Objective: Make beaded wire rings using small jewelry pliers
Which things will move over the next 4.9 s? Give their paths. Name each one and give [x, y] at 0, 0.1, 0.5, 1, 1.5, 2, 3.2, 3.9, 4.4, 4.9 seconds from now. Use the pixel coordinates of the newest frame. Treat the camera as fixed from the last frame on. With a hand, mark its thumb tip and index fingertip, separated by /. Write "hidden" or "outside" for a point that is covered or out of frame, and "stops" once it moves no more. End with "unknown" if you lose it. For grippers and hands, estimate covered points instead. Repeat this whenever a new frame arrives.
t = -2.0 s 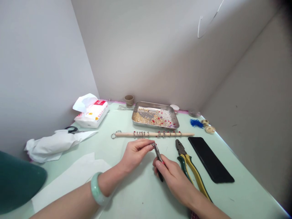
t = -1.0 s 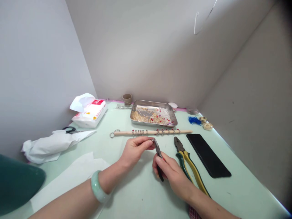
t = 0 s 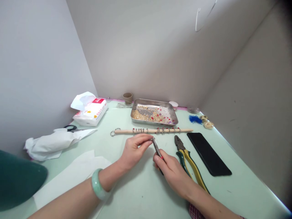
right hand: [156, 156]/[159, 166] [156, 156]/[159, 166] [155, 156]/[161, 167] [156, 156]/[155, 170] [157, 153]/[154, 165] [154, 158]/[151, 168] [154, 159]/[157, 167] [154, 157]/[158, 169] [154, 155]/[154, 166] [155, 155]/[155, 166]

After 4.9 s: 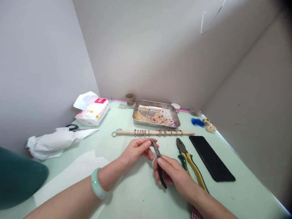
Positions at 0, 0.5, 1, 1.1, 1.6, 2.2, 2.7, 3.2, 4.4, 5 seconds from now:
left hand: [152, 142]/[158, 143] [152, 141]/[158, 144] [152, 141]/[160, 146] [152, 141]/[160, 146] [153, 142]/[158, 141] [154, 145]/[156, 140] [155, 148]/[158, 143] [155, 150]/[157, 146] [154, 143]/[156, 145] [154, 143]/[157, 145]
right hand: [157, 158]/[156, 170] [157, 158]/[157, 171] [159, 157]/[157, 171] [160, 157]/[157, 172] [158, 158]/[156, 170] [157, 160]/[161, 167] [158, 159]/[163, 166] [158, 161]/[167, 171] [158, 157]/[159, 171] [158, 158]/[162, 174]

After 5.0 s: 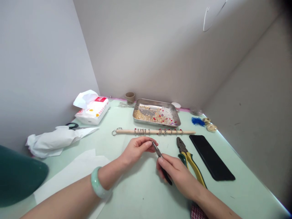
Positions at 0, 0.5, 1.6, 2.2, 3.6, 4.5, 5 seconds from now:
small black-handled jewelry pliers: [162, 159] [163, 159] [162, 160] [163, 163] [160, 164] [155, 175] [155, 175]
wire ring with red bead: [152, 143] [152, 143] [152, 142] [152, 145] [144, 134] [148, 141] [151, 140]
left hand: [154, 142]/[157, 144] [155, 142]/[157, 143] [154, 141]/[154, 142] [151, 144]/[156, 145] [145, 133]/[146, 135] [146, 136]/[149, 142] [148, 137]/[150, 145]
right hand: [159, 157]/[162, 173] [159, 157]/[165, 171] [160, 157]/[159, 171] [163, 155]/[161, 173] [157, 166]/[160, 172] [151, 140]/[150, 145] [153, 140]/[153, 144]

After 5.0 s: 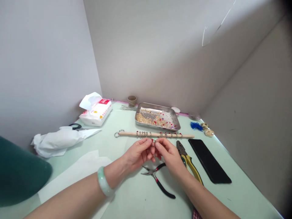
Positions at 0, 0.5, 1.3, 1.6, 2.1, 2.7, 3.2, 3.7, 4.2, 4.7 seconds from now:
wire ring with red bead: [154, 142] [155, 143] [154, 141] [155, 143] [156, 141] [152, 143] [153, 145] [154, 148] [155, 151] [153, 146]
left hand: [151, 139]/[153, 147] [154, 141]/[155, 149] [154, 140]/[154, 138] [155, 141]/[154, 139] [147, 133]/[151, 132] [141, 129]/[152, 127] [139, 128]/[156, 128] [133, 125]/[156, 128] [144, 132]/[161, 132] [137, 126]/[155, 128]
right hand: [156, 142]/[155, 146] [158, 143]/[158, 148] [159, 140]/[157, 140] [156, 147]/[153, 139] [158, 143]/[155, 139] [154, 148]/[153, 139] [153, 148]/[153, 146] [155, 152]/[153, 150] [151, 154]/[154, 152] [151, 150]/[149, 146]

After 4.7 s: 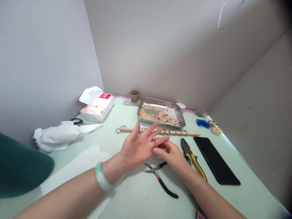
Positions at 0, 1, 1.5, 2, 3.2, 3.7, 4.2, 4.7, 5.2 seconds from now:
small black-handled jewelry pliers: [159, 174] [159, 174] [159, 174] [159, 175] [158, 149] [157, 147] [157, 145] stops
wire ring with red bead: [155, 144] [159, 138] [157, 142] [153, 137] [148, 130] [150, 132] [151, 133] stops
left hand: [139, 122]/[158, 125] [156, 137]/[158, 136] [158, 141]/[156, 142] [152, 136]/[152, 136] [148, 130]/[149, 133] [151, 133]/[148, 130] [152, 134]/[147, 131] [154, 136]/[149, 132] [155, 138]/[151, 130]
right hand: [153, 148]/[151, 144] [162, 138]/[156, 145] [160, 141]/[158, 143] [163, 187]/[165, 167] [157, 146]/[155, 154] [157, 146]/[158, 154] [157, 143]/[156, 149] stops

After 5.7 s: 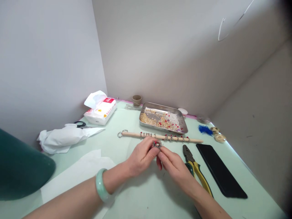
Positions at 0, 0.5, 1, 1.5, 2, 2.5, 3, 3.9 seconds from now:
small black-handled jewelry pliers: [162, 153] [163, 155] [163, 159] [162, 156] [162, 157] [163, 157] [163, 157] [168, 159]
wire ring with red bead: [156, 144] [158, 144] [158, 146] [153, 145] [153, 147] [153, 147] [155, 149] [160, 151]
left hand: [158, 147]/[163, 148] [159, 148]/[161, 143] [160, 152]/[158, 146] [158, 148]/[153, 147] [159, 150]/[151, 152] [160, 151]/[151, 152] [163, 157]/[153, 151] [167, 163]/[166, 152]

